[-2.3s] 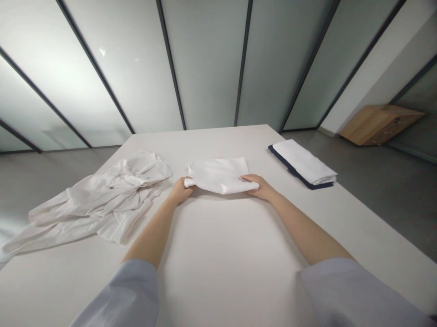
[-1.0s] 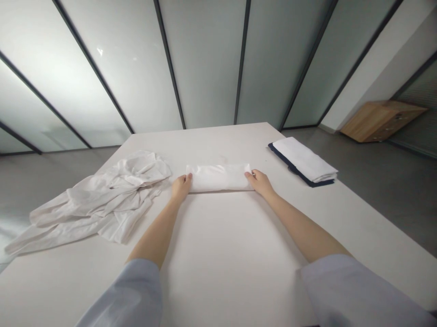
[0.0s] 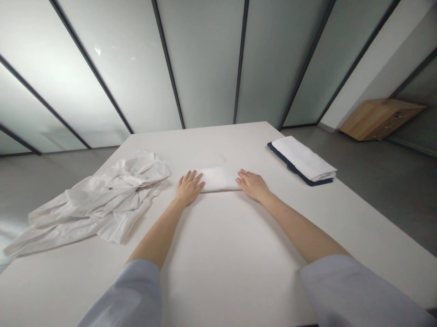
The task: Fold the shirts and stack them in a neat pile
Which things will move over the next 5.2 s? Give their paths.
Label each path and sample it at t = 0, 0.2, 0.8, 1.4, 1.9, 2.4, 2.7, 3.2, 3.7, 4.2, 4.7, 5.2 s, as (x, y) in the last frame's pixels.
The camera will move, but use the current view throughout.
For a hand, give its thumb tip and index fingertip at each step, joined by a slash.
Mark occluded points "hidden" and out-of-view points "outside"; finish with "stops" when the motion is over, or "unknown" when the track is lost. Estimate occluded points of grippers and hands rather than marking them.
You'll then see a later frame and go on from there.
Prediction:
white shirt: (219, 180) (219, 180) (217, 178) (221, 179) (222, 178) (221, 179) (218, 178) (219, 184) (255, 168) (300, 147) (298, 153) (306, 155)
left hand: (203, 183)/(202, 176) (202, 183)/(199, 174) (200, 185)/(191, 174) (192, 183)/(188, 173) stops
right hand: (237, 180)/(235, 174) (237, 179)/(237, 175) (238, 180)/(240, 173) (242, 180)/(246, 186) (243, 180)/(238, 176) (224, 172)/(233, 176) (216, 175)/(227, 171) (219, 182)/(224, 177) unknown

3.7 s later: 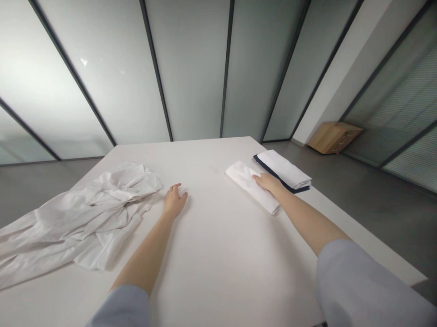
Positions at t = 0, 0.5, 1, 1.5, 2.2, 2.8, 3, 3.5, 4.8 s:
white shirt: (246, 178) (282, 160) (280, 165) (287, 166) stops
left hand: (185, 193)/(182, 185) (183, 194)/(180, 186) (183, 195)/(179, 187) (184, 194)/(180, 186) (187, 198)/(187, 192) (187, 198)/(186, 192) (187, 198)/(187, 192) (187, 198)/(186, 192) (140, 199)/(125, 187)

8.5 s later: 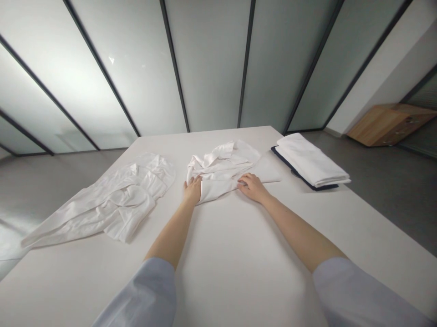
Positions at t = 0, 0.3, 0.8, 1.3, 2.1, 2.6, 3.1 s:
white shirt: (224, 170) (225, 169) (224, 171) (224, 169) (224, 169) (233, 182) (227, 185)
left hand: (198, 186)/(204, 178) (205, 183)/(204, 173) (224, 192)/(216, 182) (215, 192)/(221, 192) (198, 180)/(200, 184) (201, 176)/(199, 185) (206, 184)/(200, 179)
right hand: (238, 186)/(237, 183) (237, 189)/(234, 181) (236, 185)/(232, 186) (251, 182)/(251, 171) (267, 163)/(267, 164) (278, 158)/(279, 151) (241, 180)/(242, 181)

